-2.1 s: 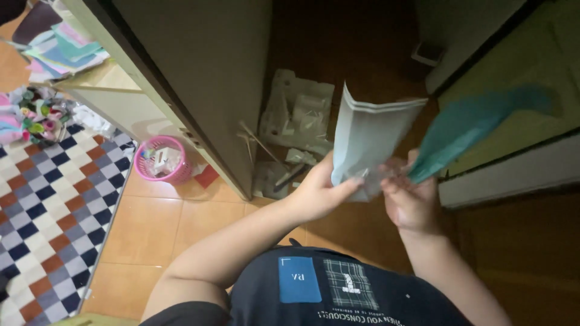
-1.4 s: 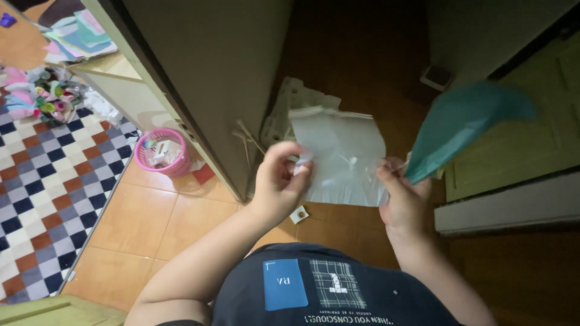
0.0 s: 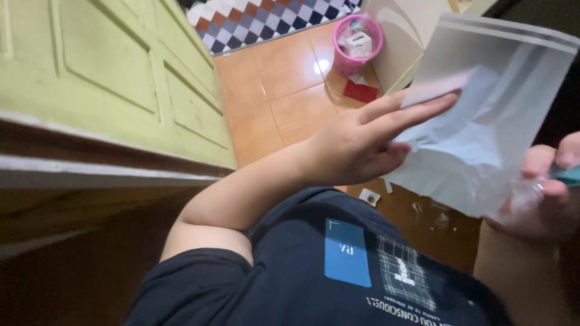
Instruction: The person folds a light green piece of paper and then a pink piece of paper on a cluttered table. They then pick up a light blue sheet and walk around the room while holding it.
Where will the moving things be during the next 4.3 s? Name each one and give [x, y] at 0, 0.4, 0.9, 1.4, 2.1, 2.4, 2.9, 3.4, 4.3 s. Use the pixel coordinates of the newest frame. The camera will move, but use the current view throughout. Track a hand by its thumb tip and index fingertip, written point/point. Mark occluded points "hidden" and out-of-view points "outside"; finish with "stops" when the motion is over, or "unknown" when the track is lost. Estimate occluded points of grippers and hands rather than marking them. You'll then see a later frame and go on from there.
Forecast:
light blue sheet with white stripes: [482, 113] [308, 43] outside outside outside outside outside outside outside
green paper with crumpled clear plastic: [567, 176] [438, 71] outside outside outside outside outside outside outside
left hand: [406, 135]/[440, 104] [263, 91]/[244, 33] outside outside outside outside outside outside outside
right hand: [552, 190]/[559, 161] [370, 95]/[415, 64] outside outside outside outside outside outside outside

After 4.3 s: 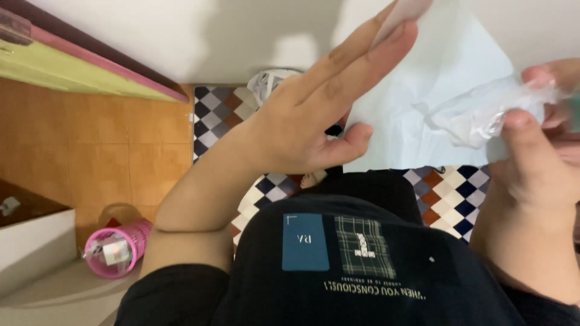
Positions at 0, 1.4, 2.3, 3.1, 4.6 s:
light blue sheet with white stripes: [437, 80] [384, 87] [268, 288] [247, 318] outside
green paper with crumpled clear plastic: [575, 110] hidden hidden [256, 207] outside
left hand: [375, 130]/[399, 51] [394, 184]/[366, 196] outside outside outside
right hand: [511, 121]/[540, 86] [454, 15]/outside [338, 193]/[312, 157] [269, 231]/[240, 225] outside

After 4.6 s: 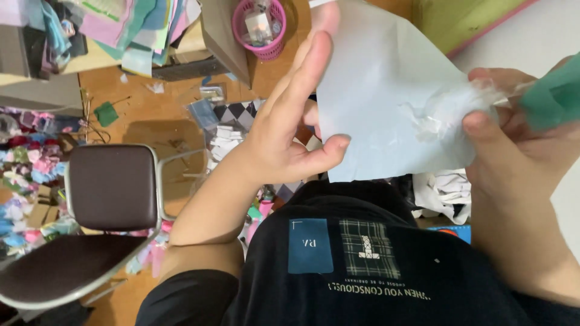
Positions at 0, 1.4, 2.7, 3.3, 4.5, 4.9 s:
light blue sheet with white stripes: [385, 92] [262, 41] outside outside outside outside
green paper with crumpled clear plastic: [555, 95] outside outside outside outside outside
left hand: [352, 132]/[322, 41] [241, 85]/outside outside outside outside outside
right hand: [472, 118]/[525, 84] [348, 32]/outside outside outside outside outside

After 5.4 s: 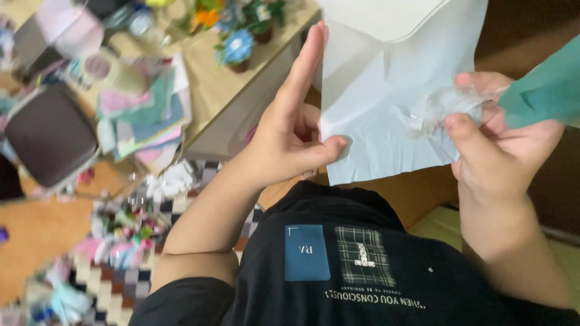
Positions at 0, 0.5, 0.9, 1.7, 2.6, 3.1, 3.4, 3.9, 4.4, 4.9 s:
light blue sheet with white stripes: [399, 95] [215, 235] outside outside outside outside outside outside outside outside
green paper with crumpled clear plastic: [546, 89] [303, 164] outside outside outside outside outside outside outside outside
left hand: [343, 136]/[315, 38] [220, 300]/[149, 276] outside outside outside outside outside outside outside outside
right hand: [452, 115]/[499, 83] [280, 201]/[289, 172] outside/[54, 323] outside outside outside unknown

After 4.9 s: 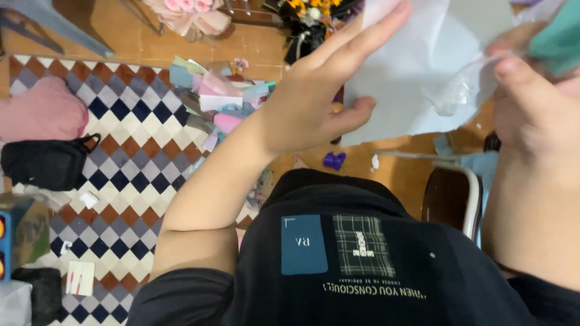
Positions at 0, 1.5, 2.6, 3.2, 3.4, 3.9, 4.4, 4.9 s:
light blue sheet with white stripes: [424, 62] [349, 49] [300, 63] [298, 39] [318, 27] outside outside outside
green paper with crumpled clear plastic: [558, 41] [453, 7] [395, 3] outside outside outside outside outside
left hand: [364, 95]/[399, 31] [303, 79]/[307, 7] [263, 112]/[244, 38] [258, 97]/[215, 14] [271, 82]/outside [355, 18]/outside outside outside
right hand: [496, 66]/[504, 48] [416, 29]/outside [370, 22]/[360, 13] [399, 19]/outside [459, 1]/outside outside outside outside

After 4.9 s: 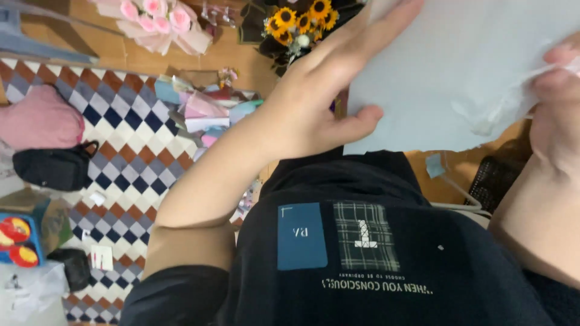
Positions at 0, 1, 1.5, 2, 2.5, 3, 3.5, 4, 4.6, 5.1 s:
light blue sheet with white stripes: [453, 62] [370, 84] [321, 91] [278, 81] [281, 69] [274, 117] [297, 125] [327, 109] [359, 112] [392, 93]
green paper with crumpled clear plastic: [579, 76] [506, 56] [437, 37] outside [332, 2] [308, 14] [285, 26] [347, 6] outside outside
left hand: [377, 101]/[409, 17] [305, 131]/[307, 58] [273, 141]/[245, 85] [257, 136]/[201, 100] [287, 138]/[225, 130] [290, 178]/[239, 174] [315, 170]/[263, 172] [333, 165]/[285, 162] [350, 171]/[305, 154] [375, 150]/[337, 118]
right hand: [547, 71]/[550, 61] [445, 85]/[453, 80] [396, 76]/[397, 70] [340, 30]/outside outside [273, 43]/[267, 39] [296, 57]/[286, 57] [347, 39]/[338, 38] [398, 47]/[390, 37] [448, 28]/[444, 8]

